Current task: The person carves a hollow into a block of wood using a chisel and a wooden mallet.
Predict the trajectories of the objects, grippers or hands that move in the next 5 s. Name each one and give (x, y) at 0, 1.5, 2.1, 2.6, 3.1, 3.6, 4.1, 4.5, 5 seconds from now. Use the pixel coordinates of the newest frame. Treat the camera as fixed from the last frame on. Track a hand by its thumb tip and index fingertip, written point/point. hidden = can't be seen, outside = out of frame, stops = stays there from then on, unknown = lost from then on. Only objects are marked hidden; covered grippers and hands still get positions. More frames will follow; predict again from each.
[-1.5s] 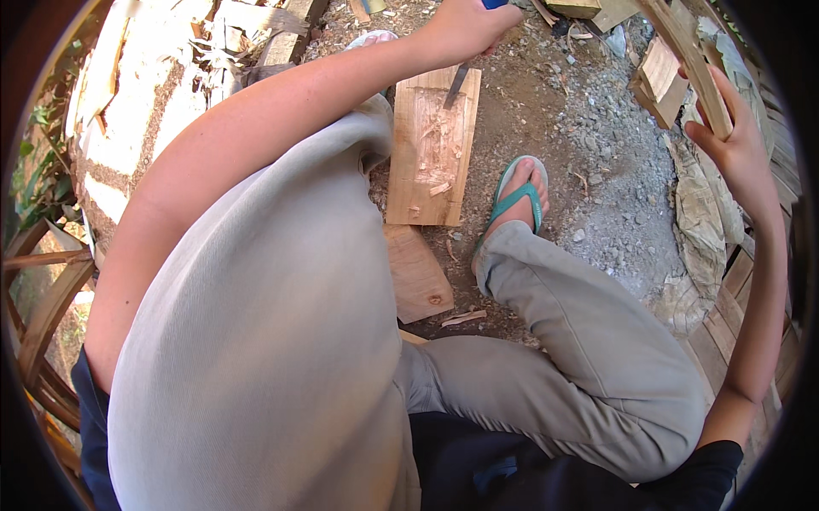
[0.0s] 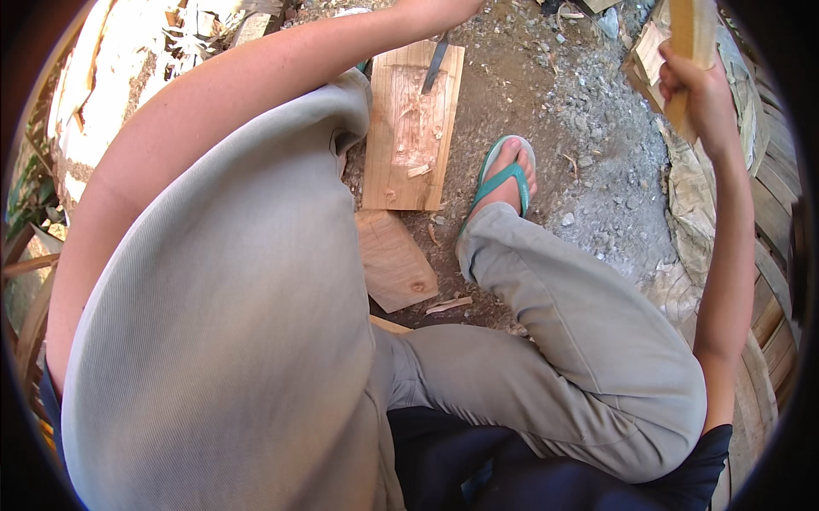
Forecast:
blue-handled chisel: (447, 36) (436, 54) (441, 48) (466, 41) (450, 42) (444, 44) (443, 45) (432, 46) (441, 84)
long wooden stick mallet: (692, 28) (706, 45) (660, 25) (686, 39) (711, 37) (642, 36) (703, 28) (675, 18) (551, 44)
left hand: outside outside/(475, 2) outside/(472, 3) outside/(501, 4) outside/(475, 16) outside/(482, 6) outside/(478, 1) outside/(459, 6) (484, 33)/(453, 46)
right hand: (669, 64)/(657, 43) (674, 111)/(669, 74) (669, 108)/(659, 57) (661, 131)/(659, 105) (690, 109)/(678, 77) (666, 142)/(664, 71) (672, 110)/(671, 57) (645, 89)/(643, 48) (618, 137)/(604, 90)

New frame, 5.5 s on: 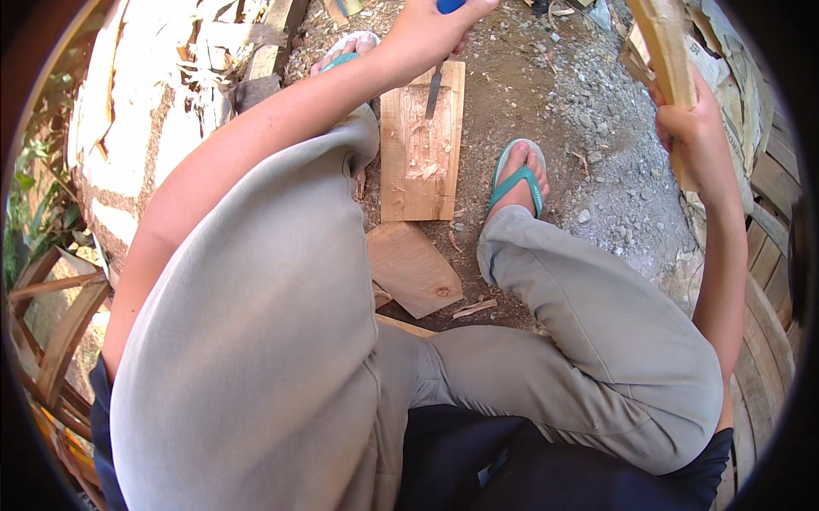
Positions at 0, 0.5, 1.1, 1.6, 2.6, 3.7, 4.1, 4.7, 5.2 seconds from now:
blue-handled chisel: (440, 61) (426, 51) (445, 57) (444, 55) (429, 54) (453, 68) (468, 76) (469, 81) (448, 91)
long wooden stick mallet: (663, 38) (613, 80) (652, 109) (604, 85) (562, 71) (631, 98) (677, 117) (666, 125) (557, 98)
left hand: (485, 2)/(468, 21) outside/(432, 10) (471, 1)/(454, 20) (474, 2)/(454, 24) (447, 2)/(434, 23) (486, 24)/(465, 39) (512, 40)/(476, 53) (516, 51)/(474, 56) (490, 59)/(458, 60)
right hand: (659, 106)/(649, 65) (633, 135)/(625, 82) (662, 135)/(663, 93) (615, 108)/(604, 74) (599, 104)/(585, 74) (627, 132)/(617, 94) (659, 144)/(655, 113) (662, 163)/(656, 126) (600, 182)/(594, 147)

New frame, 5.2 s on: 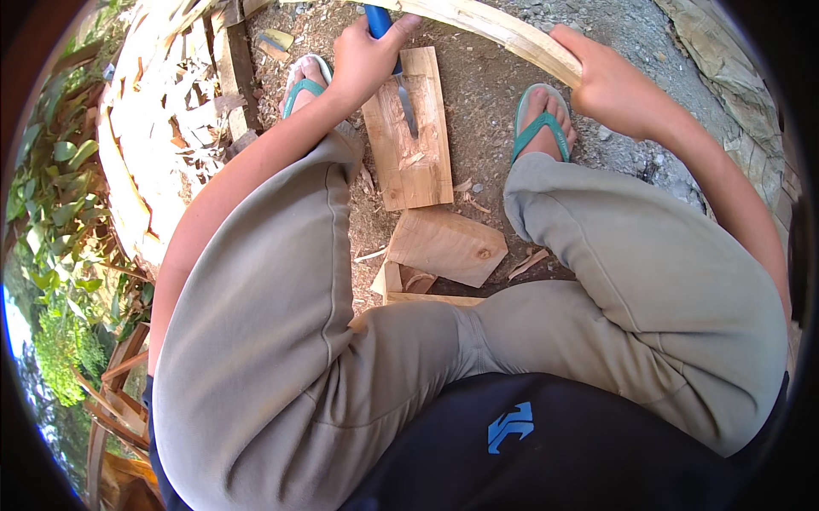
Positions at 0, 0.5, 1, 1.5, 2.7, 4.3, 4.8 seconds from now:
blue-handled chisel: (395, 69) (383, 74) (381, 59) (382, 58) (400, 56) (387, 60) (396, 54)
long wooden stick mallet: (486, 23) (647, 65) hidden hidden hidden outside outside
left hand: (412, 21)/(391, 37) (390, 17)/(382, 40) (374, 4)/(369, 25) (377, 4)/(371, 24) (408, 5)/(394, 34) (395, 28)/(383, 34) (409, 21)/(394, 26)
right hand: (578, 87)/(556, 53) (602, 23)/outside (584, 48)/(562, 7) (598, 41)/outside (602, 46)/(583, 1) (570, 73)/(563, 49) (595, 49)/(579, 14)

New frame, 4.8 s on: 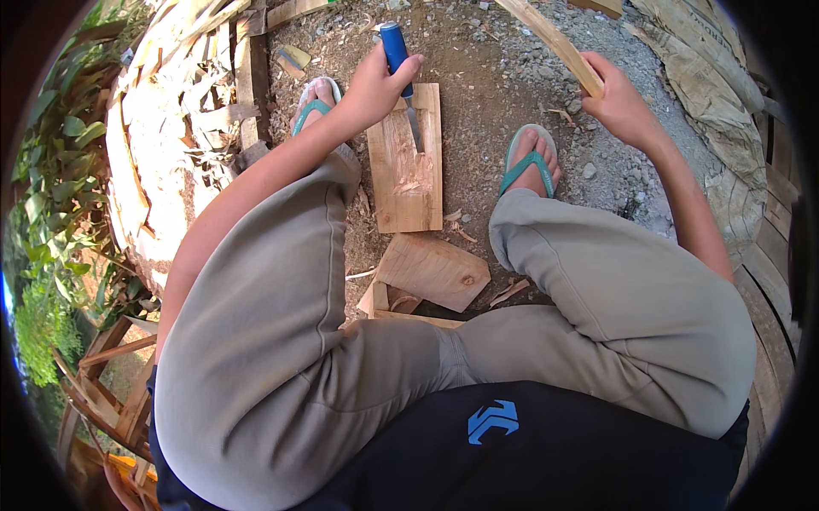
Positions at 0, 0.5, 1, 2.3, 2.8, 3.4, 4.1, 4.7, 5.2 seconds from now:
blue-handled chisel: (406, 89) (412, 88) (425, 92) (420, 98) (413, 96) (409, 91) (410, 88) (410, 92) (434, 78)
long wooden stick mallet: (540, 26) (599, 49) hidden (623, 76) (590, 69) (637, 71) (637, 74) (546, 51) (630, 76)
left hand: (422, 60)/(407, 62) (430, 58)/(416, 60) (445, 68)/(432, 68) (438, 70)/(429, 74) (432, 74)/(420, 70) (427, 69)/(413, 69) (427, 65)/(414, 65) (431, 70)/(412, 67) (454, 55)/(439, 57)
right hand: (585, 96)/(575, 63) (617, 65)/(603, 27) (614, 68)/(604, 26) (617, 108)/(606, 67) (612, 113)/(600, 66) (636, 95)/(622, 34) (641, 103)/(625, 43) (604, 113)/(591, 70) (622, 115)/(609, 72)

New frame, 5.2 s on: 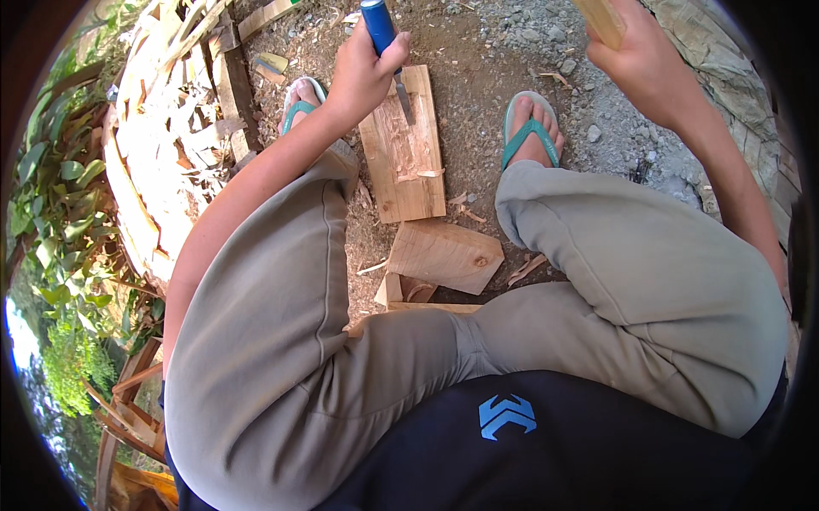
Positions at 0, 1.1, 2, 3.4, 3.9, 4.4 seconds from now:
blue-handled chisel: (393, 64) (372, 78) (371, 76) (395, 71) (391, 83) (385, 87)
long wooden stick mallet: (596, 15) (440, 23) (546, 15) (575, 2) (457, 29) outside
left hand: (407, 36)/(393, 41) (370, 41)/(366, 41) (375, 39)/(365, 39) (399, 32)/(393, 38) (404, 49)/(388, 53) (391, 51)/(381, 60)
right hand: (598, 59)/(573, 15) (546, 81)/(521, 51) (570, 65)/(556, 31) (593, 53)/(570, 17) (553, 88)/(535, 63) (553, 45)/(526, 9)

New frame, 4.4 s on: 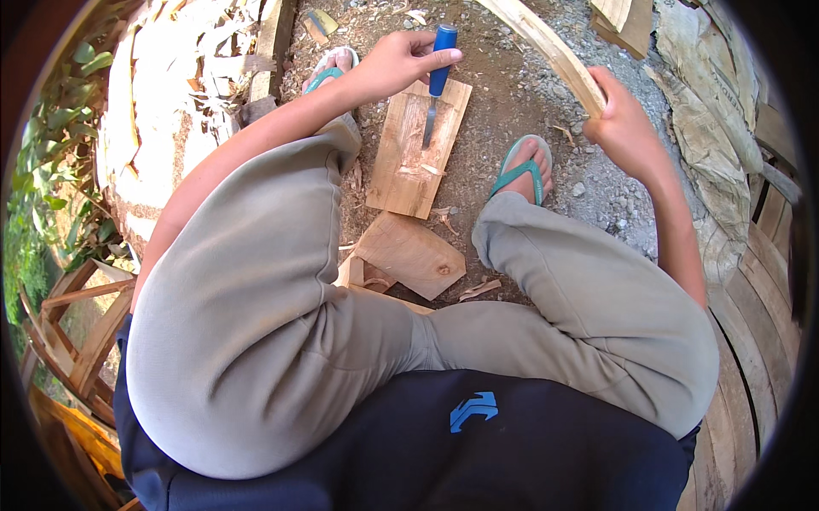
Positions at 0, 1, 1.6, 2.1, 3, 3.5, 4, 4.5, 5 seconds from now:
blue-handled chisel: (436, 88) (426, 86) (428, 81) (429, 86) (407, 74) (415, 75) (442, 82) (453, 90) (459, 92)
long wooden stick mallet: (540, 34) (590, 65) (579, 63) (582, 61) (565, 66) (566, 67) (626, 58) (556, 75) (629, 90)
left hand: (460, 62)/(443, 64) (444, 54)/(447, 42) (439, 53)/(435, 52) (441, 58)/(443, 50) (405, 29)/(405, 39) (418, 32)/(416, 39) (458, 42)/(451, 50) (482, 57)/(467, 62) (486, 61)/(473, 67)
right hand: (593, 118)/(584, 82) (602, 131)/(594, 92) (594, 130)/(587, 91) (596, 129)/(590, 91) (587, 133)/(581, 100) (591, 136)/(582, 95) (642, 115)/(625, 64) (606, 153)/(595, 117) (628, 150)/(617, 110)

